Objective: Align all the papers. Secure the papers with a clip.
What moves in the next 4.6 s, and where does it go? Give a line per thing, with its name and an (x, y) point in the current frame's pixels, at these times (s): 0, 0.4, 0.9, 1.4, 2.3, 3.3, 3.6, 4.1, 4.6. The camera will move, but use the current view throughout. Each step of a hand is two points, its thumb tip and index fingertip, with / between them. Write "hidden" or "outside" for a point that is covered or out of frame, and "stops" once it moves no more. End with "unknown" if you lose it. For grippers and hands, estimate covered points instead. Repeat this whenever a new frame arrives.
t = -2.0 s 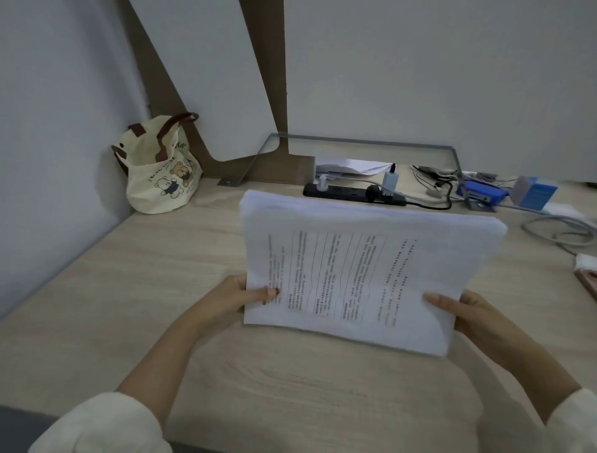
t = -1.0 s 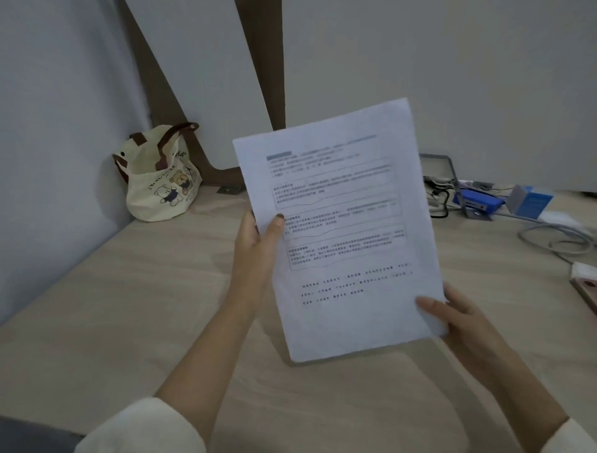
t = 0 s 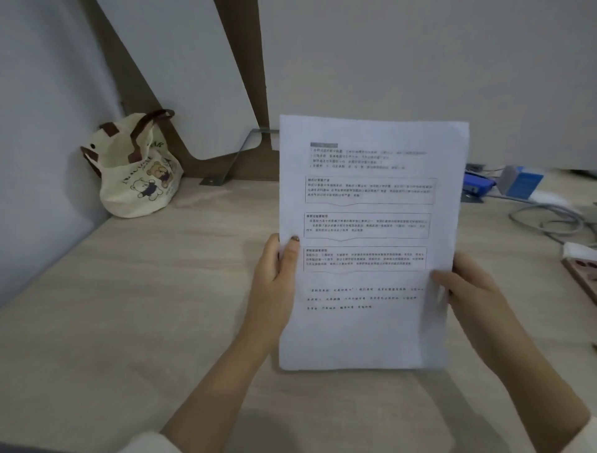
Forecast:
stack of printed papers: (368, 245) (404, 323) (458, 338) (434, 334) (378, 320) (376, 321) (375, 322) (376, 319) (377, 317)
yellow binder clip: hidden outside (569, 333) (540, 323) (469, 295) (427, 268) (405, 246) (401, 246) (393, 251)
left hand: (298, 239)/(308, 251) (354, 289)/(347, 291) (402, 301)/(391, 289) (380, 297)/(373, 286) (327, 291)/(323, 269) (326, 286)/(323, 265) (322, 285)/(320, 264) (313, 284)/(315, 265) (336, 261)/(330, 263)
right hand: (432, 274)/(419, 253) (466, 327)/(451, 315) (577, 344)/(585, 328) (535, 331)/(534, 318) (474, 303)/(468, 299) (433, 267)/(419, 272) (413, 238)/(404, 242) (409, 242)/(399, 252) (395, 247)/(390, 255)

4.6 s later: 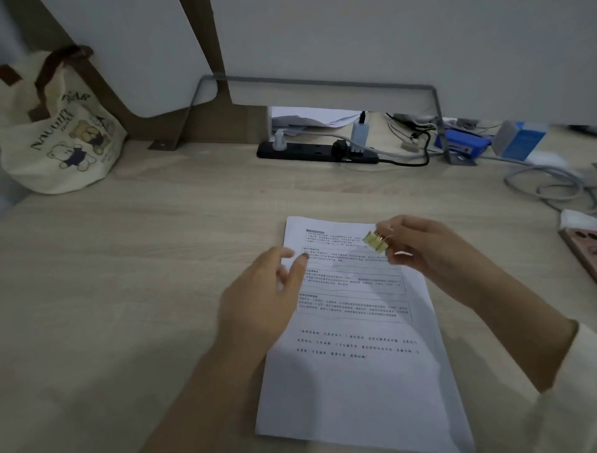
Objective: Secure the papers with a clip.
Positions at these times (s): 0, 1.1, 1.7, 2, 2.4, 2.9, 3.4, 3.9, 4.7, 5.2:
stack of printed papers: (354, 318) (357, 304) (355, 314) (356, 313) (358, 314) (358, 313) (359, 309) (360, 300) (359, 305) (365, 324)
yellow binder clip: (375, 242) (356, 221) (404, 218) (353, 217) (332, 234) (331, 232) (332, 221) (304, 213) (306, 228) (306, 228)
yellow binder clip: hidden hidden hidden hidden hidden hidden hidden hidden (455, 263) (473, 276)
left hand: (303, 250)/(298, 249) (312, 225)/(313, 202) (303, 231)/(303, 224) (308, 232)/(303, 224) (314, 234)/(307, 216) (309, 226)/(303, 220) (296, 225)/(297, 227) (297, 223)/(300, 222) (300, 221)/(288, 196) (314, 238)/(308, 211)
right hand: (377, 228)/(371, 238) (358, 206)/(351, 216) (412, 204)/(401, 210) (356, 203)/(349, 211) (335, 218)/(327, 228) (337, 217)/(328, 228) (333, 207)/(333, 213) (299, 199)/(303, 205) (354, 202)/(347, 206) (477, 268)/(489, 279)

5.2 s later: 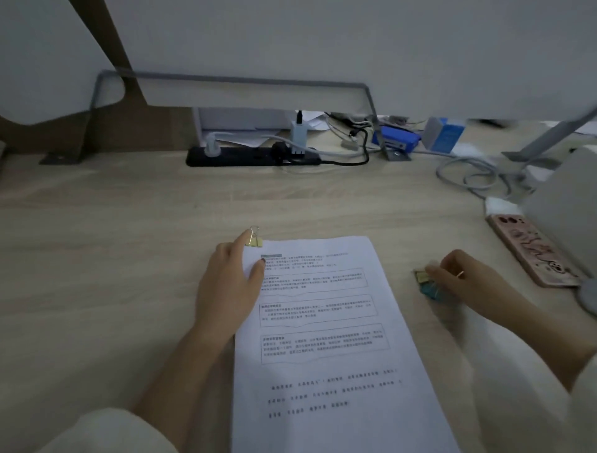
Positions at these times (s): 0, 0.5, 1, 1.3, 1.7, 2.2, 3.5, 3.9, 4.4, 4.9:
stack of printed papers: (325, 341) (326, 338) (326, 338) (326, 338) (325, 334) (323, 329) (318, 348) (324, 364) (316, 368) (313, 365)
yellow binder clip: (423, 276) (399, 243) (322, 244) (318, 222) (310, 228) (305, 226) hidden hidden (319, 267) (319, 267)
teal binder clip: (430, 290) (430, 290) (430, 290) (430, 290) (430, 290) (430, 290) (436, 285) (425, 276) (380, 263) (376, 255)
left hand: (260, 257)/(251, 226) (278, 260)/(271, 232) (315, 239)/(320, 250) (302, 233)/(294, 223) (301, 249)/(285, 251) (295, 241)/(299, 242) (351, 245)/(339, 240) (377, 262)/(362, 270) (368, 264)/(374, 263) (371, 259)/(369, 262)
right hand: (425, 266)/(436, 275) (407, 227)/(404, 242) (327, 230)/(310, 236) (322, 213)/(316, 220) (308, 218)/(309, 223) (300, 217)/(304, 224) (429, 271)/(428, 274) (430, 263)/(430, 273) (380, 245)/(365, 251) (373, 238)/(375, 233)

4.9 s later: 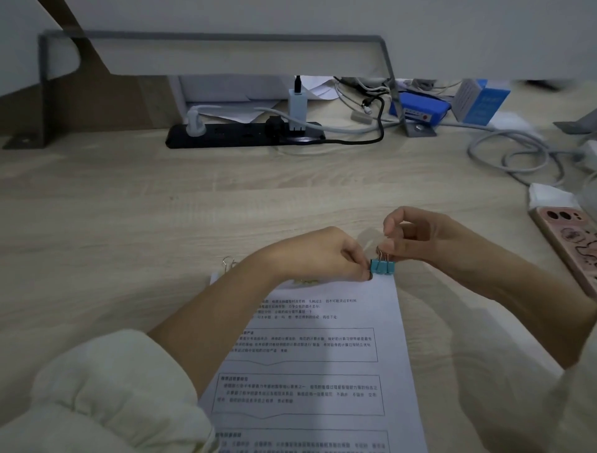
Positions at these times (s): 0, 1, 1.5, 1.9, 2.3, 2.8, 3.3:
stack of printed papers: (300, 394) (293, 393) (293, 395) (293, 369) (148, 331) outside outside
yellow binder clip: hidden hidden hidden hidden (71, 200) outside outside
yellow binder clip: (308, 282) hidden hidden hidden (136, 184) (11, 197) (12, 161)
teal binder clip: (382, 267) (362, 268) (365, 271) (327, 204) (187, 172) (41, 198) (35, 160)
left hand: (375, 272)/(373, 274) (346, 274)/(347, 271) (345, 275)/(346, 272) (299, 203)/(310, 201) (111, 286)/(120, 248) outside outside
right hand: (380, 245)/(382, 240) (355, 247)/(377, 237) (365, 251)/(353, 247) (363, 364)/(337, 328) (217, 310)/(206, 288) (49, 320)/(79, 265) (17, 269)/(48, 222)

